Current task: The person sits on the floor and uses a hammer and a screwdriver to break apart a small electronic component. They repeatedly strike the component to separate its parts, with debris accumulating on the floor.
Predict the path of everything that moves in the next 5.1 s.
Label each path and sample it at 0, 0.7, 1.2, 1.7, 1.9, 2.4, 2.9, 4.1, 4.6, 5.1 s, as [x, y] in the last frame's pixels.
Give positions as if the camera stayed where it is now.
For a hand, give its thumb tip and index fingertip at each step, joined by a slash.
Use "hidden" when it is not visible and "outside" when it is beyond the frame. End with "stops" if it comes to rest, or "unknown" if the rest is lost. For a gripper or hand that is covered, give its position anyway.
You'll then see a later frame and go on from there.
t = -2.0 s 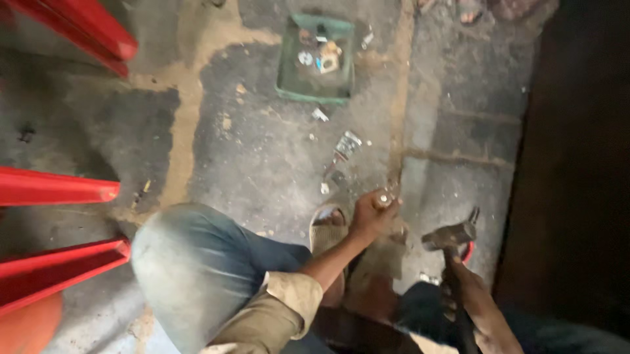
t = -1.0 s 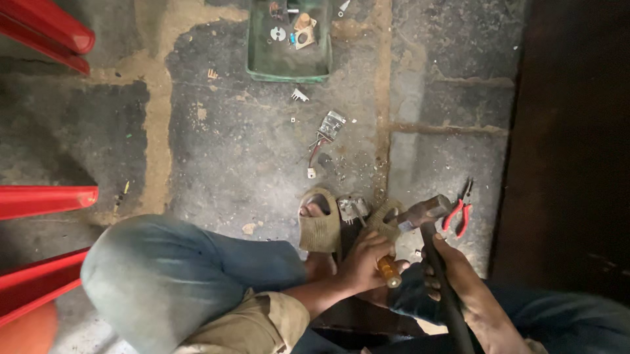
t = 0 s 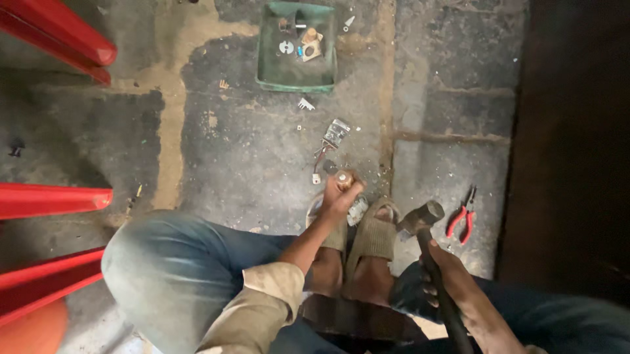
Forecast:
hammer with dark handle: [433, 262] [430, 265] [427, 264] [429, 262] [440, 245] [443, 238] [430, 245] [434, 247] [433, 247] [437, 244]
screwdriver with amber handle: [344, 181] [347, 186] [346, 182] [358, 191] [378, 201] [369, 173] [350, 171] [391, 232] [393, 237] [382, 211]
left hand: [361, 184]/[359, 186] [367, 183]/[360, 190] [366, 180]/[357, 189] [380, 187]/[371, 196] [387, 200]/[390, 196] [381, 174]/[380, 175] [368, 165]/[356, 180] [400, 230]/[393, 224] [398, 233]/[393, 226] [397, 209]/[389, 207]
right hand: [433, 240]/[422, 264] [429, 241]/[419, 267] [426, 240]/[416, 265] [425, 241]/[418, 261] [436, 231]/[431, 253] [457, 224]/[441, 245] [432, 225]/[421, 246] [434, 227]/[423, 246] [435, 227]/[422, 247] [438, 227]/[427, 245]

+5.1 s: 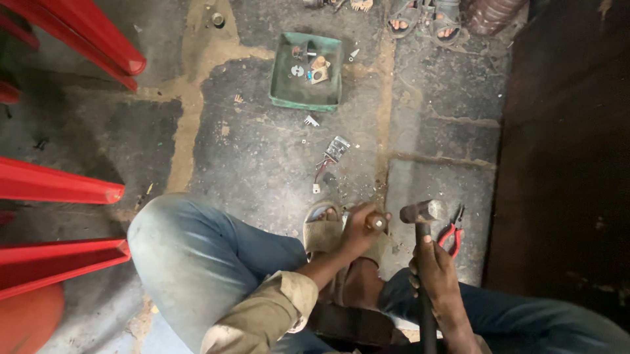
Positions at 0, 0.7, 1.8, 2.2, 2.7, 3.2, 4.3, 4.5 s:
hammer with dark handle: [425, 256] [458, 262] [440, 244] [421, 253] [418, 253] [412, 255] [407, 256] [405, 255]
screwdriver with amber handle: [375, 222] [375, 203] [331, 173] [330, 173] [342, 185] [335, 173] [340, 196] [341, 199]
left hand: [389, 221]/[381, 219] [383, 205]/[376, 197] [348, 169]/[347, 171] [346, 170]/[343, 174] [358, 184]/[352, 192] [348, 173]/[346, 179] [357, 195]/[350, 199] [360, 199]/[350, 205]
right hand: [427, 239]/[416, 257] [440, 253]/[429, 242] [445, 223]/[430, 245] [424, 229]/[412, 252] [420, 229]/[409, 253] [411, 233]/[403, 257] [407, 232]/[396, 254] [407, 233]/[396, 255]

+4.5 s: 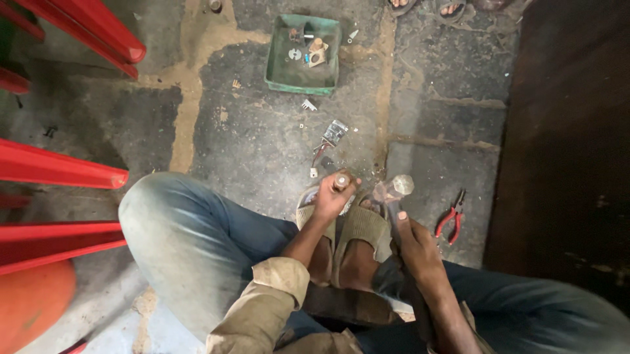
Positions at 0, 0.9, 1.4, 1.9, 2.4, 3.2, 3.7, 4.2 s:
hammer with dark handle: [402, 238] [449, 217] [412, 230] [407, 236] [404, 235] [437, 215] [411, 227] [461, 204]
screwdriver with amber handle: [341, 184] [363, 192] [353, 180] [344, 180] [355, 191] [351, 175] [346, 180] [356, 180]
left hand: [359, 183]/[349, 189] [374, 195]/[373, 189] [368, 183]/[359, 189] [359, 183]/[348, 189] [365, 194]/[365, 194] [363, 178]/[359, 175] [359, 182]/[351, 186] [368, 185]/[363, 188]
right hand: [403, 215]/[393, 238] [441, 226]/[427, 229] [409, 218]/[406, 233] [402, 219]/[397, 240] [398, 219]/[394, 229] [442, 201]/[426, 228] [412, 211]/[400, 230] [443, 212]/[418, 218]

